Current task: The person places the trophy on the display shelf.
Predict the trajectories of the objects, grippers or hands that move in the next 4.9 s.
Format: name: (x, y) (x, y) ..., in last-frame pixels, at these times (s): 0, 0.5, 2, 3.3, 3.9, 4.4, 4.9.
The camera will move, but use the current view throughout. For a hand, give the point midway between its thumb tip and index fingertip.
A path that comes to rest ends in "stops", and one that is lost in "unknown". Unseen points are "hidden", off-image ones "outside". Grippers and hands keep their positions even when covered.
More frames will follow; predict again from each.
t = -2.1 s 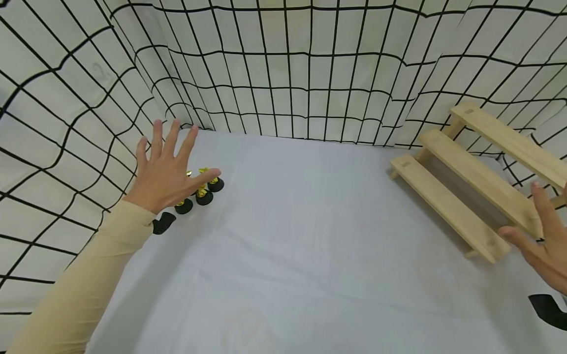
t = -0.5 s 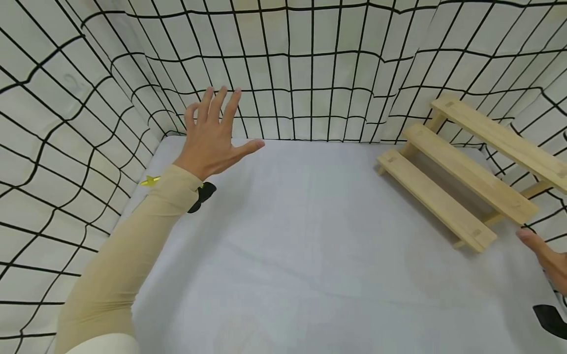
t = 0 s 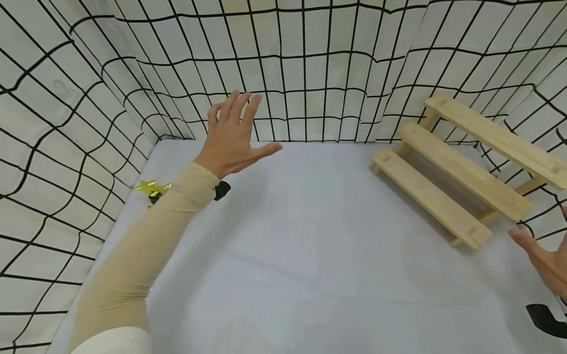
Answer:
three-tier wooden display shelf: (462, 169) (462, 169) (462, 169) (445, 179) (441, 183) (431, 183) (408, 178)
left hand: (260, 121) (287, 127) (337, 134) (383, 150) (381, 162) (369, 164) (349, 165)
right hand: (535, 214) (521, 207) (486, 204) (475, 213) (479, 219) (460, 212) (438, 204)

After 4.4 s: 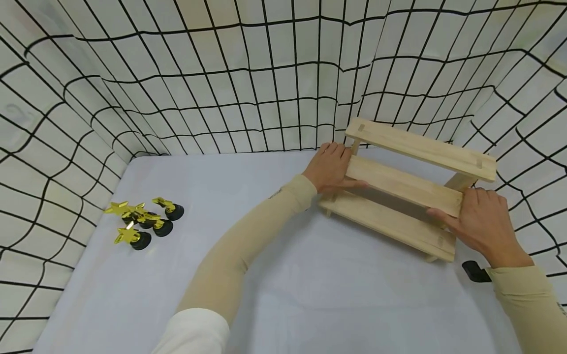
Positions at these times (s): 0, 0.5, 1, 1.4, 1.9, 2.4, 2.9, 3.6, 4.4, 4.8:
three-tier wooden display shelf: (404, 186) (382, 182) (361, 176) (351, 176) (338, 177) (330, 179) (321, 180) (306, 181) (292, 187) (288, 193)
left hand: (345, 170) (325, 172) (305, 173) (296, 176) (283, 182) (274, 185) (266, 187) (251, 190) (235, 196) (231, 201)
right hand: (433, 214) (412, 206) (391, 193) (381, 192) (369, 192) (361, 191) (351, 191) (338, 190) (325, 195) (323, 202)

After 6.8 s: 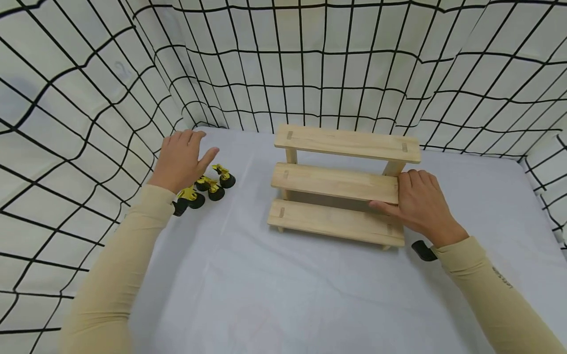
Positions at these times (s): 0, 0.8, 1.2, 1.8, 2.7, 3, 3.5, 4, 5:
gold star trophy with black base: (185, 173) (185, 173) (185, 173) (185, 173) (185, 173) (185, 173) (184, 173) (182, 173) (171, 168)
left hand: (200, 144) (176, 155) (172, 162) (173, 167) (178, 172) (180, 173) (180, 175) (178, 177) (166, 170)

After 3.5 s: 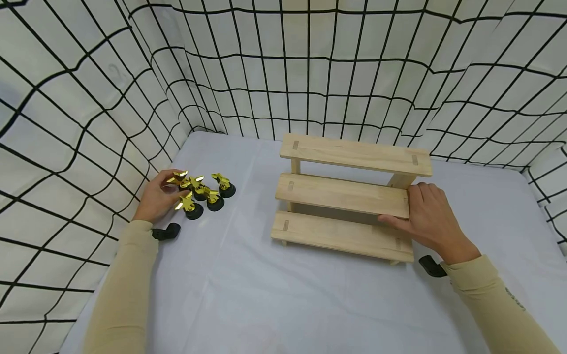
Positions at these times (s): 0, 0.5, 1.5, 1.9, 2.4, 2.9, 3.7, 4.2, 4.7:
gold star trophy with black base: (182, 182) (180, 181) (169, 176) (168, 171) (170, 165) (178, 164) (201, 165) (224, 169) (243, 179)
left hand: (177, 183) (174, 184) (163, 178) (161, 171) (162, 165) (168, 163) (191, 165) (214, 171) (232, 180)

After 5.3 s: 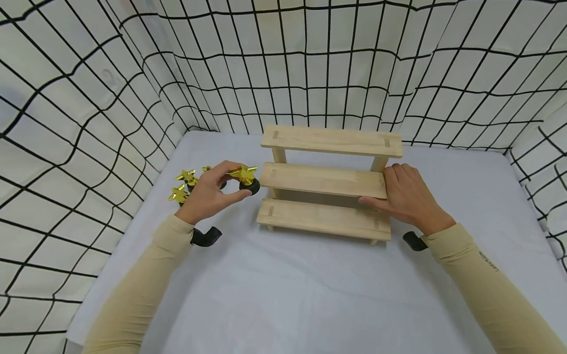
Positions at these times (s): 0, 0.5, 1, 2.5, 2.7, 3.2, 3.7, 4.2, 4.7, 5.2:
gold star trophy with black base: (247, 180) (266, 187) (288, 201) (336, 218) (342, 219) (353, 222) (361, 227) (362, 226) (367, 224) (368, 223)
left hand: (239, 183) (257, 190) (280, 202) (327, 219) (333, 220) (344, 224) (351, 228) (354, 226) (357, 224) (358, 223)

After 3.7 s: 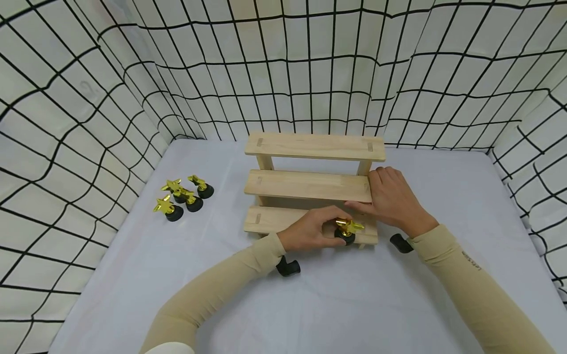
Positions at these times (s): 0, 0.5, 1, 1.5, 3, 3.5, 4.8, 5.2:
left hand: (337, 233) (340, 231) (343, 228) (344, 228) (285, 204) (253, 180) (163, 158) (150, 169)

